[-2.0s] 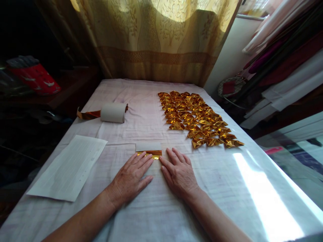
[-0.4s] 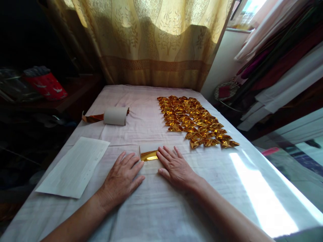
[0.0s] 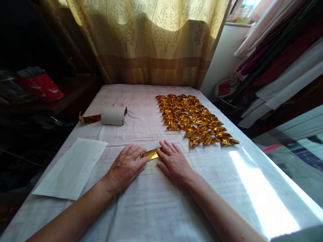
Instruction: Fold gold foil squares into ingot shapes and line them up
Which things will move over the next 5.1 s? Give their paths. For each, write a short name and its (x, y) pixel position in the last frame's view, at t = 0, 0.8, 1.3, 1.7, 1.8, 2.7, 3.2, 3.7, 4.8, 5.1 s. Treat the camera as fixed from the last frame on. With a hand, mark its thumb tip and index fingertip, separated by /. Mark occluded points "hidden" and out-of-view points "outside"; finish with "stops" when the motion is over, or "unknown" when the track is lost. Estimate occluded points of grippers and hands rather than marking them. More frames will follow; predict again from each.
left hand: (143, 162)/(148, 159) (147, 163)/(147, 163) (146, 159)/(145, 162) (146, 159)/(144, 161) (146, 159)/(144, 161) (148, 160)/(150, 159) (146, 158)/(147, 160) (142, 162)/(141, 161) stops
right hand: (159, 162)/(156, 151) (153, 162)/(152, 163) (153, 157)/(154, 162) (153, 157)/(154, 160) (153, 156)/(154, 160) (155, 157)/(153, 159) (159, 156)/(153, 153) (151, 167)/(151, 169) (155, 160)/(158, 163) (154, 160)/(158, 162)

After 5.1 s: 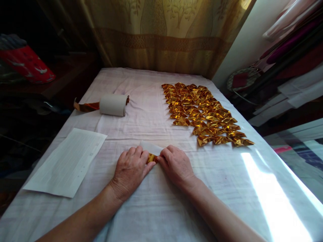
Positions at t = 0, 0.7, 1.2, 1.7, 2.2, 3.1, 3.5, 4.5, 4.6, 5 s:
left hand: (151, 161)/(145, 160) (151, 162)/(144, 160) (151, 160)/(145, 158) (151, 160)/(145, 158) (142, 161)/(145, 155) (150, 163)/(149, 159) (147, 160)/(147, 159) (148, 154)/(147, 153) stops
right hand: (157, 156)/(161, 159) (161, 157)/(163, 159) (159, 157)/(162, 159) (166, 155)/(162, 157) (158, 165)/(156, 159) (157, 164)/(157, 159) (161, 159)/(159, 158) (158, 155)/(155, 145) (152, 161)/(152, 145) (159, 163)/(157, 147)

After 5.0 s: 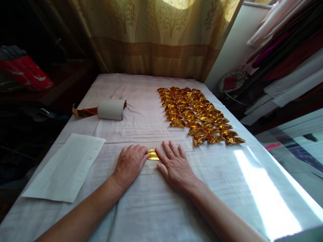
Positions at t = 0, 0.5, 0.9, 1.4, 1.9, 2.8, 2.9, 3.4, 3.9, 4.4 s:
gold foil square folded into an ingot: (152, 155) (156, 157) (154, 159) (158, 159) (161, 159) (159, 151) (156, 151) (154, 155) stops
left hand: (146, 155)/(145, 156) (148, 156)/(150, 154) (142, 175)/(148, 161) (154, 162)/(156, 157) (158, 160)/(162, 159) (155, 155)/(157, 158) (152, 157)/(153, 159) (149, 174)/(154, 166) (149, 178)/(153, 167) (148, 179)/(153, 171)
right hand: (157, 164)/(155, 149) (162, 170)/(159, 154) (162, 172)/(159, 155) (161, 172)/(158, 155) (166, 166)/(164, 152) (168, 162)/(157, 158) (165, 164)/(157, 162) (158, 169)/(156, 169) (156, 162)/(158, 164) (155, 162)/(158, 163)

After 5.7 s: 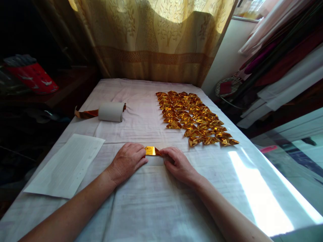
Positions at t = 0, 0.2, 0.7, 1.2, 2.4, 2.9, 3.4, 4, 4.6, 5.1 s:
left hand: (147, 159)/(144, 157) (146, 158)/(144, 157) (147, 165)/(148, 162) (153, 163)/(151, 159) (152, 162)/(150, 159) (139, 161)/(141, 159) (144, 162)/(142, 156) (145, 159)/(145, 157) (145, 160)/(145, 159) (146, 152)/(144, 152)
right hand: (169, 162)/(159, 154) (164, 160)/(156, 158) (158, 166)/(155, 165) (157, 160)/(157, 161) (160, 157)/(157, 158) (157, 163)/(155, 162) (154, 160)/(153, 158) (155, 163)/(156, 161) (160, 159)/(158, 160) (162, 154)/(160, 152)

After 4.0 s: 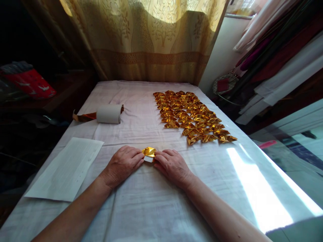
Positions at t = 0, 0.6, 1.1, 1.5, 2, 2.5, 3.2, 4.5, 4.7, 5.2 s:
gold foil square folded into an ingot: (149, 154) (151, 154) (152, 153) (149, 154) (149, 153) (151, 153) (150, 149) (146, 139) stops
left hand: (144, 159)/(144, 158) (144, 160)/(144, 160) (145, 152)/(143, 153) (145, 152)/(147, 151) (139, 158)/(143, 153) (144, 167)/(148, 153) (143, 149)/(144, 151) (137, 139)/(137, 143) (137, 140)/(137, 144) (140, 141)/(140, 144)
right hand: (154, 163)/(155, 161) (159, 158)/(157, 160) (161, 153)/(159, 151) (148, 163)/(147, 148) (154, 164)/(154, 150) (154, 165)/(155, 149) (158, 150)/(156, 152) (155, 137)/(151, 137) (154, 138)/(150, 138) (154, 138)/(150, 140)

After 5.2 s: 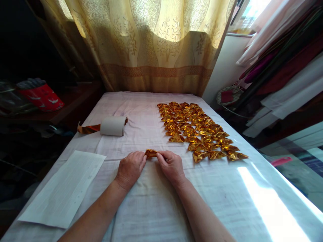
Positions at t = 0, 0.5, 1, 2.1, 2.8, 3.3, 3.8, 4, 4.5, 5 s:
gold foil square folded into an ingot: (151, 154) (155, 157) (177, 147) (179, 149) stops
gold foil sheet with grey backing: hidden hidden hidden hidden (113, 126) (137, 147) (152, 165) (157, 166) stops
curled gold foil sheet with grey backing: hidden hidden hidden hidden hidden hidden (127, 146) (129, 149) (122, 135) (110, 123)
left hand: (143, 156)/(143, 159) (147, 158)/(146, 159) (148, 159)/(146, 162) (119, 133)/(109, 122) (115, 134)/(114, 127) (135, 152)/(134, 146) (147, 170)/(145, 158) (130, 151)/(123, 136) (122, 128)/(120, 120) (116, 110)/(119, 106)
right hand: (158, 154)/(154, 155) (163, 154)/(162, 156) (188, 146)/(187, 146) (163, 158)/(158, 158) (163, 158)/(158, 158) (161, 165)/(157, 146) (163, 160)/(165, 145) (170, 161)/(170, 147) stops

